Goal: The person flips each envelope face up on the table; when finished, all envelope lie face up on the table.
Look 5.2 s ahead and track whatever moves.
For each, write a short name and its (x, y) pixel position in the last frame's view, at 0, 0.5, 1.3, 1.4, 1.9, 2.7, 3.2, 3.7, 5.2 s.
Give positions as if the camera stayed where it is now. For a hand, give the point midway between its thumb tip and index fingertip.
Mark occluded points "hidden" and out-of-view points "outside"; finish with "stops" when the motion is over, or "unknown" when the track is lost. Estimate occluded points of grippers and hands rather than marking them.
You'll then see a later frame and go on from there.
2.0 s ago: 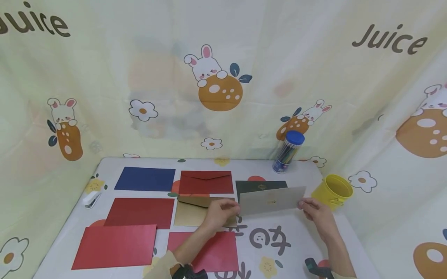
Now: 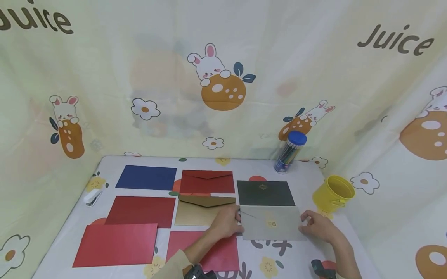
dark red envelope: (142, 211) (142, 211) (142, 211) (142, 211) (142, 211) (142, 211) (142, 209) (141, 205) (142, 194)
left hand: (250, 218) (250, 219) (239, 210) (230, 208) (171, 197) (123, 205) (122, 200) (121, 192) (120, 190)
right hand: (304, 222) (304, 221) (278, 211) (265, 209) (205, 211) (182, 207) (182, 207) (182, 206) (187, 187)

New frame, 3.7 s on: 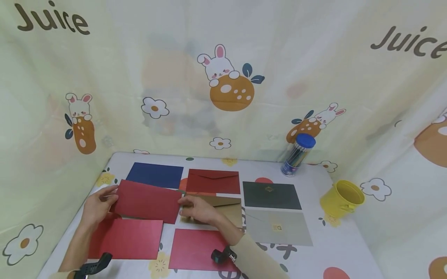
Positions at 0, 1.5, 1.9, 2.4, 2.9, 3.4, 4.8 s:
dark red envelope: (148, 201) (148, 192) (148, 188) (150, 193) (148, 200) (146, 203) (148, 207)
left hand: (129, 189) (128, 186) (129, 187) (129, 189) (127, 197) (126, 200) (121, 205)
right hand: (188, 205) (193, 186) (191, 185) (189, 191) (186, 198) (184, 201) (177, 209)

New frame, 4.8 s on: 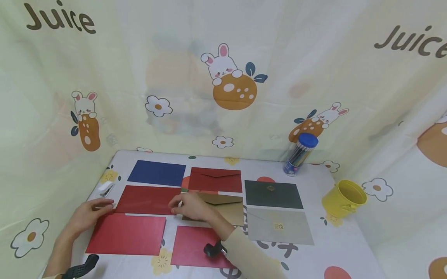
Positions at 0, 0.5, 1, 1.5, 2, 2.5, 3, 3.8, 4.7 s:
bright red envelope: (127, 235) (127, 234) (127, 234) (133, 223) (137, 209) (139, 189) (141, 194) (137, 213) (132, 231)
left hand: (125, 202) (116, 211) (115, 213) (115, 206) (119, 195) (121, 193) (121, 193) (120, 204) (119, 213)
right hand: (179, 207) (174, 218) (173, 218) (177, 204) (183, 193) (185, 191) (183, 192) (179, 202) (176, 215)

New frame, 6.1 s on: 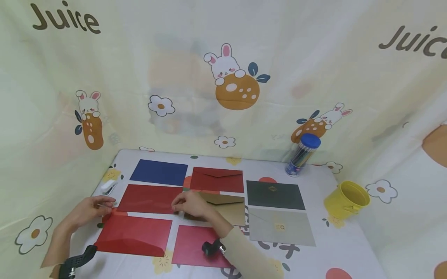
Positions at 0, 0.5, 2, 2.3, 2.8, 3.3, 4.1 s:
left hand: (126, 203) (142, 175) (142, 164) (142, 160) (143, 162) (148, 171) (147, 174)
right hand: (182, 205) (195, 179) (196, 170) (197, 169) (197, 169) (197, 170) (197, 173)

